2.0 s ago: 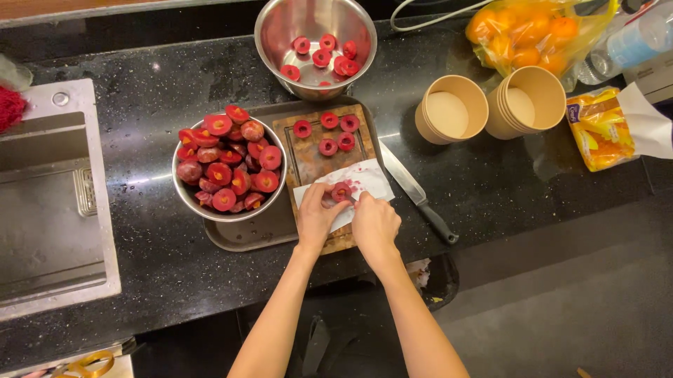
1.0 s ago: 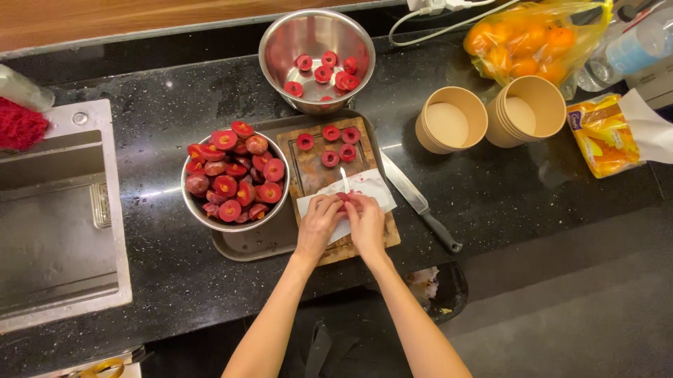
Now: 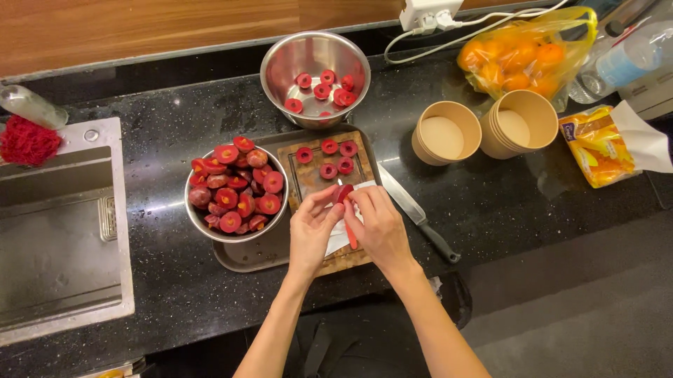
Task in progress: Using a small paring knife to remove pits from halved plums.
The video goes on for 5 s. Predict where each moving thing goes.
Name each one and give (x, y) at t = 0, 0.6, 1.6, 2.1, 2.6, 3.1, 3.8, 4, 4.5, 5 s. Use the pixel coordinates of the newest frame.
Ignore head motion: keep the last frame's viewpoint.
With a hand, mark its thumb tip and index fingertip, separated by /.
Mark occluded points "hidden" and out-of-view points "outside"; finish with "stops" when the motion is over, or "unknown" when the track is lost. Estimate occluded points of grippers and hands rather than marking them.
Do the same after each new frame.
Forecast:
small red-handled paring knife: (349, 227) (349, 227) (349, 227) (349, 227) (349, 227) (349, 227) (321, 219) (320, 214) (377, 220) (372, 221)
red plum half: (343, 194) (353, 183) (369, 191) (368, 192) (351, 199) (301, 182) (311, 168) stops
left hand: (340, 207)/(337, 189) (351, 202)/(347, 177) (358, 210)/(379, 191) (374, 205)/(367, 187) (343, 202)/(347, 196) (298, 182)/(292, 181) (240, 218)/(237, 189) (246, 220)/(243, 194) (355, 213)/(346, 190) (360, 216)/(348, 194)
right hand: (348, 206)/(352, 197) (360, 194)/(361, 187) (383, 191)/(365, 189) (384, 200)/(375, 197) (452, 263)/(453, 256) (443, 243)/(449, 234) (340, 220)/(352, 221) (342, 222)/(357, 221) (394, 226)/(396, 221) (376, 225)/(384, 229)

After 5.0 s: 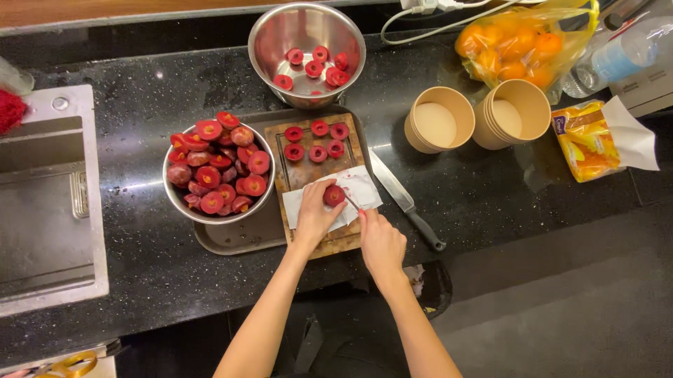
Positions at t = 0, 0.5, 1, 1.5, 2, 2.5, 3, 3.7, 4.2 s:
small red-handled paring knife: (360, 211) (351, 204) (337, 194) (323, 189) (324, 188) (338, 193) (329, 188) (331, 194) (339, 198)

